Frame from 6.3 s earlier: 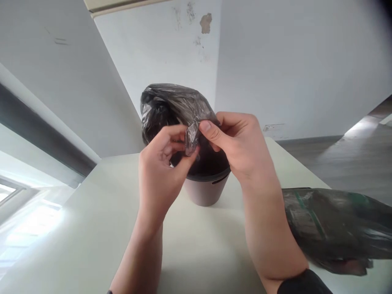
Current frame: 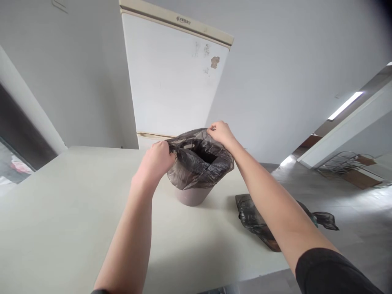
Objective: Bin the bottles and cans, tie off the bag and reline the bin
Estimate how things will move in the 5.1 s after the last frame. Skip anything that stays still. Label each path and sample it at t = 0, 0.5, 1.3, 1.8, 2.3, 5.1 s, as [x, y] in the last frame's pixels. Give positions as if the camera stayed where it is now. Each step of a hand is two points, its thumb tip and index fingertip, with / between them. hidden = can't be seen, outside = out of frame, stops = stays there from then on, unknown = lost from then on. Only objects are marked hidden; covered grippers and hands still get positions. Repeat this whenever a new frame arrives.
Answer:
thin black bin liner: [199, 160] [199, 167] [205, 168] [208, 169] hidden [189, 173]
left hand: [169, 157]/[171, 159] [164, 184]/[167, 176] [183, 187]/[187, 194] [173, 184]/[174, 190] unknown
right hand: [208, 133]/[207, 134] [212, 155]/[213, 152] [223, 154]/[226, 151] unknown

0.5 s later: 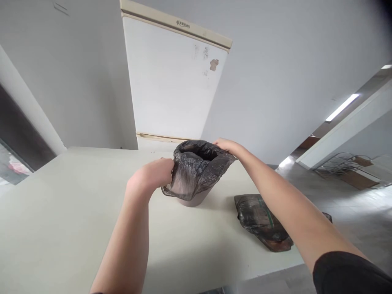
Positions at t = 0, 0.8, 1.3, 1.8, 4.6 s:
thin black bin liner: [197, 167] [204, 168] [206, 168] hidden [187, 173]
left hand: [163, 184]/[166, 176] [182, 187]/[185, 194] [172, 183]/[173, 190] unknown
right hand: [211, 155]/[212, 152] [222, 155]/[225, 151] unknown

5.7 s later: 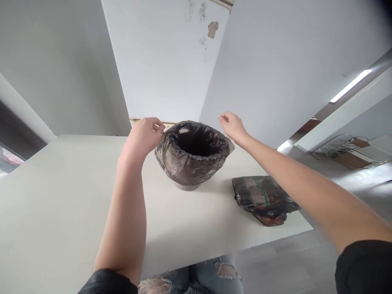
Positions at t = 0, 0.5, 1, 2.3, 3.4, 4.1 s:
thin black bin liner: [194, 152] [194, 150] [212, 145] [251, 140] stops
small mauve waste bin: [190, 182] [188, 181] [202, 173] [234, 161] stops
filled black garbage bag: [265, 198] [265, 198] [265, 198] [265, 198] hidden [183, 182]
left hand: [160, 134]/[165, 132] [151, 131]/[160, 127] [158, 128]/[161, 126] [163, 125]/[167, 125] [173, 137]/[175, 138] [180, 181]/[189, 157]
right hand: [221, 121]/[218, 122] [199, 164]/[196, 157] [222, 156]/[216, 150] [368, 209]/[360, 195] unknown

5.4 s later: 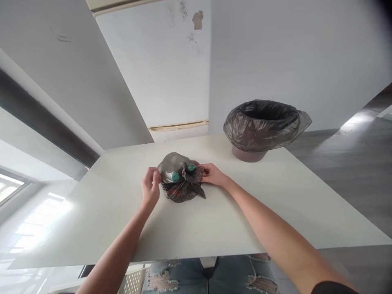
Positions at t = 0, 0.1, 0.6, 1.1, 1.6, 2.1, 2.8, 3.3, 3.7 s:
filled black garbage bag: [180, 176] [182, 174] [185, 167] [182, 165] [184, 164] [187, 167] [185, 166] stops
clear bottle with teal cap: hidden hidden [177, 161] [171, 167] [169, 164] [173, 172] [175, 168] hidden hidden
left hand: [156, 171]/[159, 175] [169, 175]/[169, 173] [170, 170]/[171, 170] [168, 173]/[164, 166] [158, 171]/[158, 169] [165, 172]/[164, 166] [157, 169]/[163, 166] [171, 173]/[172, 168] [167, 171]/[169, 172]
right hand: [196, 180]/[197, 176] [195, 179]/[196, 177] [202, 169]/[205, 172] [202, 165]/[205, 161] [211, 156]/[210, 158] [212, 159]/[211, 152] [219, 158]/[209, 155] [209, 163]/[203, 159] [196, 171]/[197, 168]

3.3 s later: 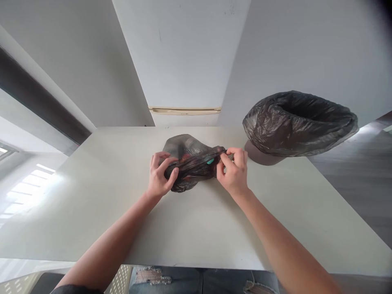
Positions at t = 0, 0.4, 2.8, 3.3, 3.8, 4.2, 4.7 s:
filled black garbage bag: [190, 162] [189, 162] [186, 169] [186, 169] [186, 169] [181, 166] [181, 165]
clear bottle with teal cap: [209, 161] [210, 160] [106, 136] [101, 134] stops
right hand: [223, 162]/[216, 156] [206, 169]/[207, 166] [93, 122]/[99, 120] [99, 119]/[108, 114] [180, 162]/[184, 170] [201, 168]/[184, 158] [185, 169]/[183, 173]

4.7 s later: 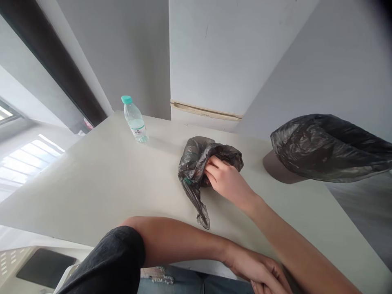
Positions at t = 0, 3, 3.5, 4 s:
filled black garbage bag: [203, 166] [203, 199] stops
clear bottle with teal cap: hidden [102, 157] [97, 155] [87, 153]
right hand: [211, 171]/[208, 174] [73, 143]/[87, 136] [68, 143]/[92, 138] [82, 121]/[127, 133]

